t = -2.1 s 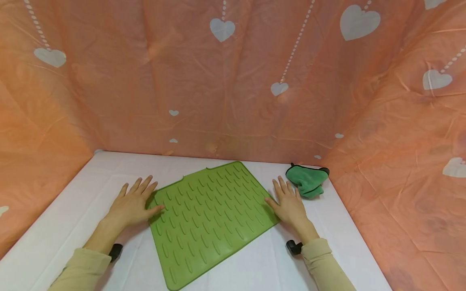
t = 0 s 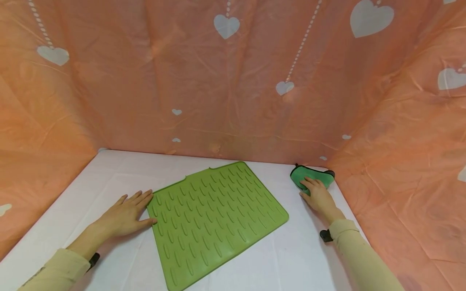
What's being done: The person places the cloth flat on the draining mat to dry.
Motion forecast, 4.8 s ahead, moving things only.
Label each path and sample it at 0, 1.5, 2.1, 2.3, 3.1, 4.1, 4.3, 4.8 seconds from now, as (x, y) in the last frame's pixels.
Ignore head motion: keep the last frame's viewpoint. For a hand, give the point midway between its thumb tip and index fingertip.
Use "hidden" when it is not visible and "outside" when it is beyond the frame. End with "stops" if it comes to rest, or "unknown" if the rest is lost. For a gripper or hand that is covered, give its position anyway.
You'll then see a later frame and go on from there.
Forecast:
green cloth with black trim: (312, 178) (306, 171) (291, 164) (281, 163) (236, 174) (214, 199) stops
right hand: (298, 187) (308, 168) (289, 163) (280, 164) (235, 180) (206, 218) (205, 222) (211, 204)

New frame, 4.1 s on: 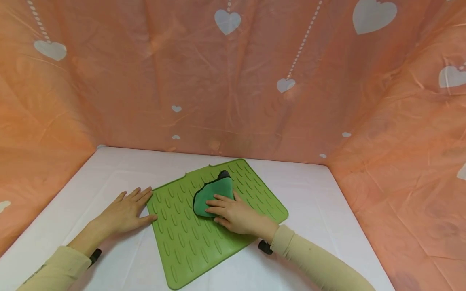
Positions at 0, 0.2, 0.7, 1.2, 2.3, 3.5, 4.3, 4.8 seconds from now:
right hand: (206, 216) (205, 219) (212, 202) (234, 180) (229, 184) (242, 170) (235, 185) (235, 192)

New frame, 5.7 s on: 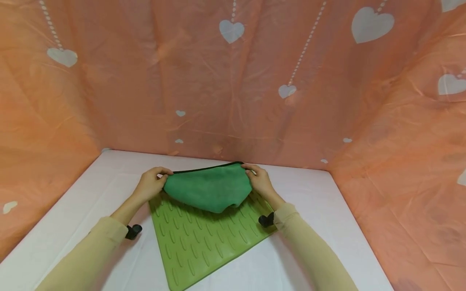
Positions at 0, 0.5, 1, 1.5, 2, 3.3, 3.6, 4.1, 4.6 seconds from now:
green cloth with black trim: (209, 188) (211, 195) (212, 195) (211, 195) (215, 188) (219, 186) stops
left hand: (167, 175) (174, 187) (182, 198) (192, 212) (192, 195) (199, 193) (199, 199) (199, 195) (196, 191)
right hand: (241, 168) (238, 175) (240, 191) (232, 213) (233, 192) (230, 188) (224, 200) (223, 201) (234, 191)

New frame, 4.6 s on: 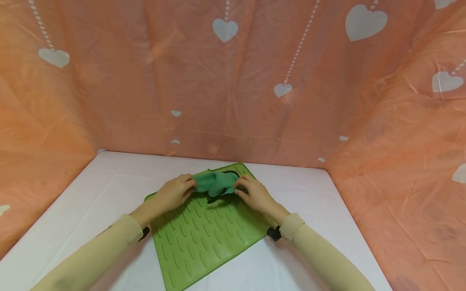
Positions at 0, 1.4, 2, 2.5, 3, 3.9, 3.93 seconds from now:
green cloth with black trim: (216, 184) (217, 197) (221, 190) (220, 188) (221, 191) (214, 215) (214, 215)
left hand: (193, 191) (181, 206) (191, 194) (190, 192) (189, 199) (187, 251) (186, 252)
right hand: (231, 191) (253, 204) (248, 210) (249, 207) (255, 203) (266, 226) (266, 226)

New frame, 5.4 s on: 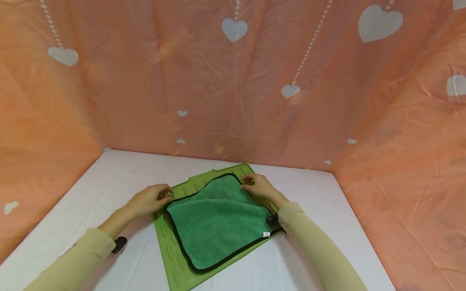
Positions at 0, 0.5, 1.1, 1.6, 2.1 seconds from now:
left hand: (170, 197) (174, 203) (170, 186) (171, 190) (172, 191)

